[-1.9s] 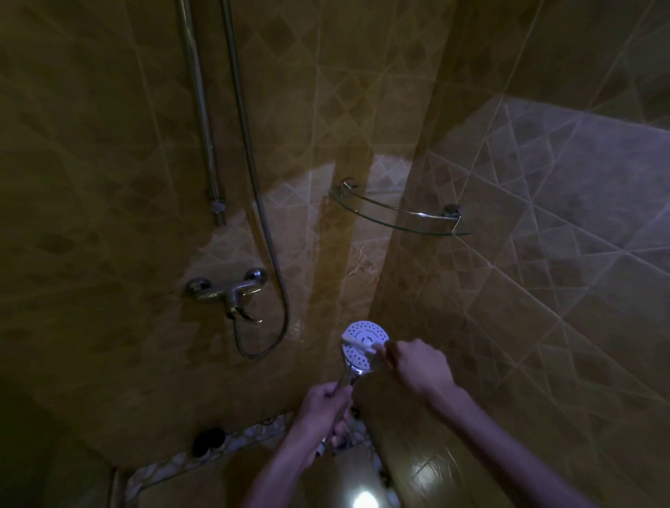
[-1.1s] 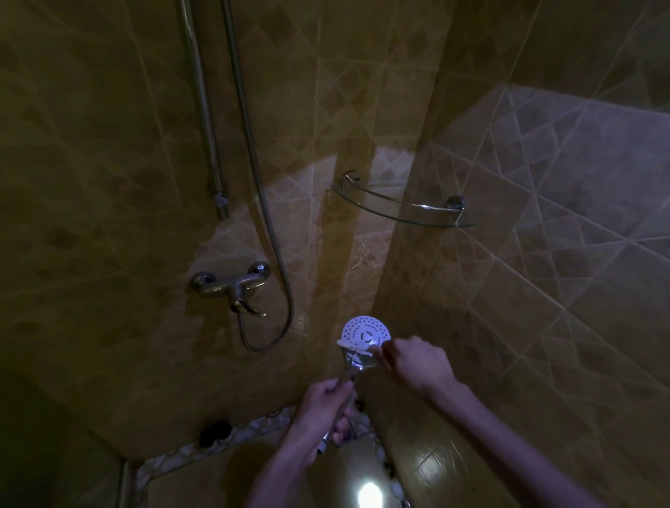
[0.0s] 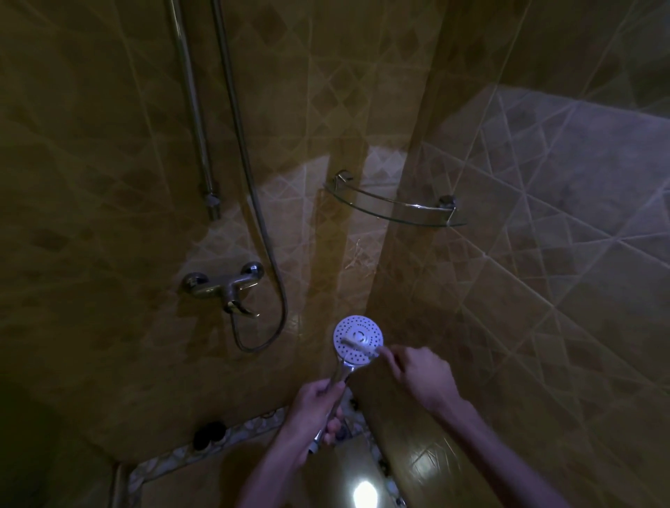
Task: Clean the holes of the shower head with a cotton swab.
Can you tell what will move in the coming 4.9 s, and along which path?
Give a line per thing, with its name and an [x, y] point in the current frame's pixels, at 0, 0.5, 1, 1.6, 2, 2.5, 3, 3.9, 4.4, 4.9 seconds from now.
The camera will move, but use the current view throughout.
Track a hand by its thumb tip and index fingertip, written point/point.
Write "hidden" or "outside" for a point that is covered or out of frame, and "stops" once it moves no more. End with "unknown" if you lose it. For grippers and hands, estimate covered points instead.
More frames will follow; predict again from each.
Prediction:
chrome handheld shower head: [353, 354] [348, 350] [352, 350] [358, 348] [359, 348] [353, 349] [356, 353] [354, 364] [352, 367] [353, 372]
white toothbrush with dark bristles: [377, 354] [372, 365] [377, 363] [406, 342] [404, 348] [401, 349] [391, 348] [378, 350] [367, 366] [373, 368]
left hand: [345, 384]/[345, 397] [339, 380]/[343, 390] [344, 377]/[346, 390] [350, 377]/[349, 390] [350, 377]/[350, 389] [343, 377]/[343, 389] [344, 379]/[344, 393] [342, 391]/[343, 404] [341, 393]/[342, 408] [342, 398]/[341, 412]
right hand: [381, 348]/[389, 358] [379, 364]/[388, 371] [383, 362]/[391, 368] [412, 342]/[415, 366] [410, 350]/[406, 364] [408, 352]/[403, 368] [398, 349]/[404, 362] [382, 343]/[396, 356] [367, 359]/[389, 369] [375, 358]/[398, 370]

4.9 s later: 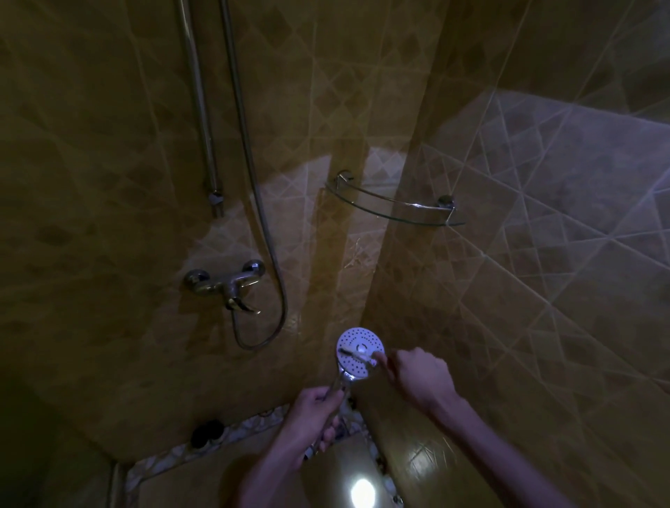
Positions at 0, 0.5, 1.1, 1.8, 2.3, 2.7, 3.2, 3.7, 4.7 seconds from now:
chrome handheld shower head: [355, 366] [359, 362] [363, 360] [342, 368] [344, 364] [343, 359] [346, 364] [353, 367] [343, 363]
white toothbrush with dark bristles: [374, 362] [386, 358] [405, 344] [367, 390] [374, 379] [375, 380] [379, 372] [374, 361] [358, 360]
left hand: [344, 391]/[343, 405] [347, 392]/[348, 407] [351, 391]/[350, 405] [334, 400]/[335, 414] [336, 395]/[339, 407] [336, 388]/[339, 400] [338, 393]/[342, 404] [342, 401]/[343, 417] [334, 396]/[336, 409]
right hand: [377, 352]/[398, 365] [393, 348]/[406, 359] [410, 344]/[413, 358] [377, 396]/[387, 402] [382, 384]/[390, 393] [382, 383]/[379, 381] [390, 377]/[397, 385] [381, 358]/[388, 365] [360, 352]/[382, 362]

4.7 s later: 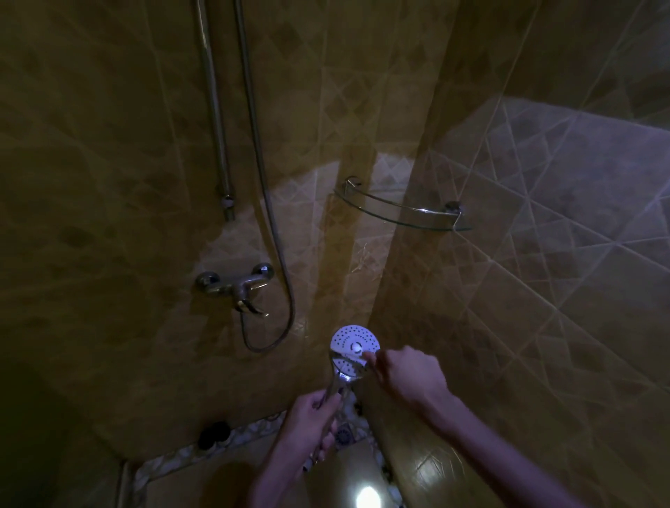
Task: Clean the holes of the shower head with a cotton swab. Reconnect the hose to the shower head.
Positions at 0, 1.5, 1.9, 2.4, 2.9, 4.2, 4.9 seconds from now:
chrome handheld shower head: [350, 364] [364, 352] [360, 344] [349, 312] [328, 298] [294, 302] [152, 204]
white toothbrush with dark bristles: [364, 362] [410, 343] [401, 349] [421, 227] [416, 184] [413, 198] [411, 199]
left hand: [341, 397]/[343, 410] [355, 381]/[355, 395] [353, 372]/[354, 385] [342, 342]/[346, 351] [326, 328]/[327, 336] [300, 337]/[299, 345] [159, 252]/[169, 243]
right hand: [366, 353]/[388, 365] [416, 342]/[413, 363] [406, 350]/[399, 367] [439, 249]/[438, 243] [419, 186]/[418, 183] [419, 211]/[419, 197] [284, 179]/[283, 176]

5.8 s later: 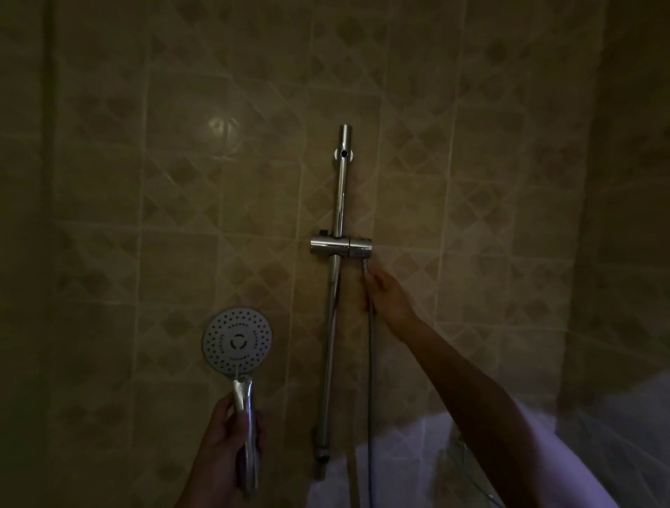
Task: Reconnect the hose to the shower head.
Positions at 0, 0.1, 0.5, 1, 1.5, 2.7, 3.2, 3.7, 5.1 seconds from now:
chrome handheld shower head: [239, 363] [241, 362] [249, 366] [255, 376] [249, 442] outside outside outside outside
flexible metal shower hose: [371, 429] [382, 425] [378, 414] [395, 425] outside outside outside outside outside
left hand: [247, 416]/[250, 398] [246, 416]/[247, 397] [254, 421]/[258, 397] [261, 433]/[264, 408] outside/[262, 493] outside outside outside outside
right hand: [367, 276]/[362, 286] [370, 271]/[366, 284] [378, 246]/[372, 259] [394, 246]/[383, 262] [382, 389]/[367, 400] outside outside outside outside

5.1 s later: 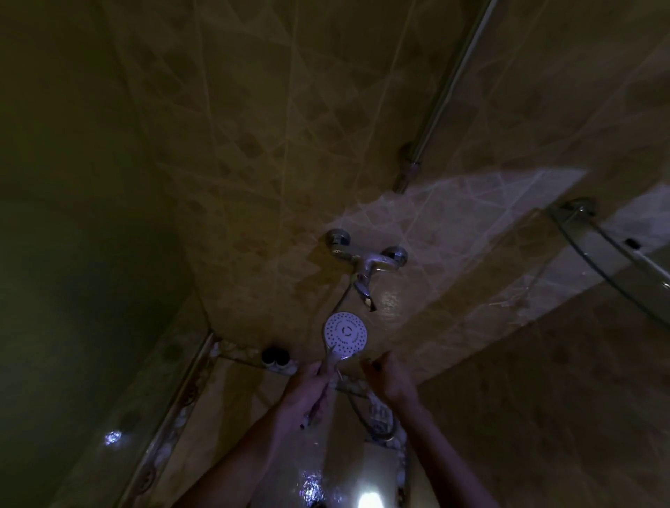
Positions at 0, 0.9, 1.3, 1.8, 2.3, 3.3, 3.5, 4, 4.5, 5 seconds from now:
flexible metal shower hose: [375, 435] [348, 439] [362, 422] [342, 437] [356, 426] [343, 431] [354, 427] [357, 425] [346, 434] [358, 433]
left hand: [339, 356]/[336, 380] [330, 367]/[331, 383] [330, 368]/[328, 383] [323, 364]/[328, 376] [327, 363]/[328, 380] [326, 362]/[326, 377] [330, 358]/[327, 376] [330, 364]/[328, 381] [332, 368]/[334, 382] [336, 360]/[338, 376]
right hand: [366, 362]/[375, 378] [349, 350]/[359, 369] [371, 346]/[380, 362] [346, 341]/[355, 359] [357, 353]/[372, 375] [369, 337]/[378, 361] [372, 355]/[385, 381] [376, 339]/[385, 361] [369, 334]/[377, 352] [358, 350]/[369, 372]

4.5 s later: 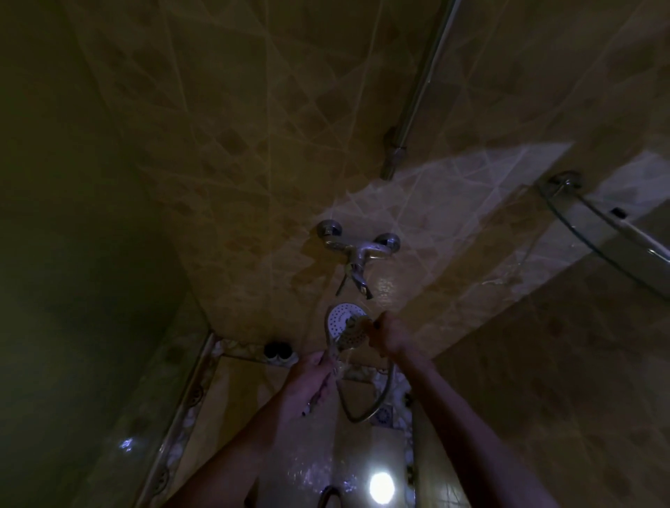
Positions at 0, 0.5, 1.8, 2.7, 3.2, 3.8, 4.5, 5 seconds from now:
right hand: [367, 321]/[376, 338] [357, 338]/[369, 359] [360, 332]/[371, 351] [364, 347]/[377, 365] [368, 332]/[377, 349] [367, 332]/[376, 346] [366, 335]/[377, 349] [369, 326]/[378, 339]

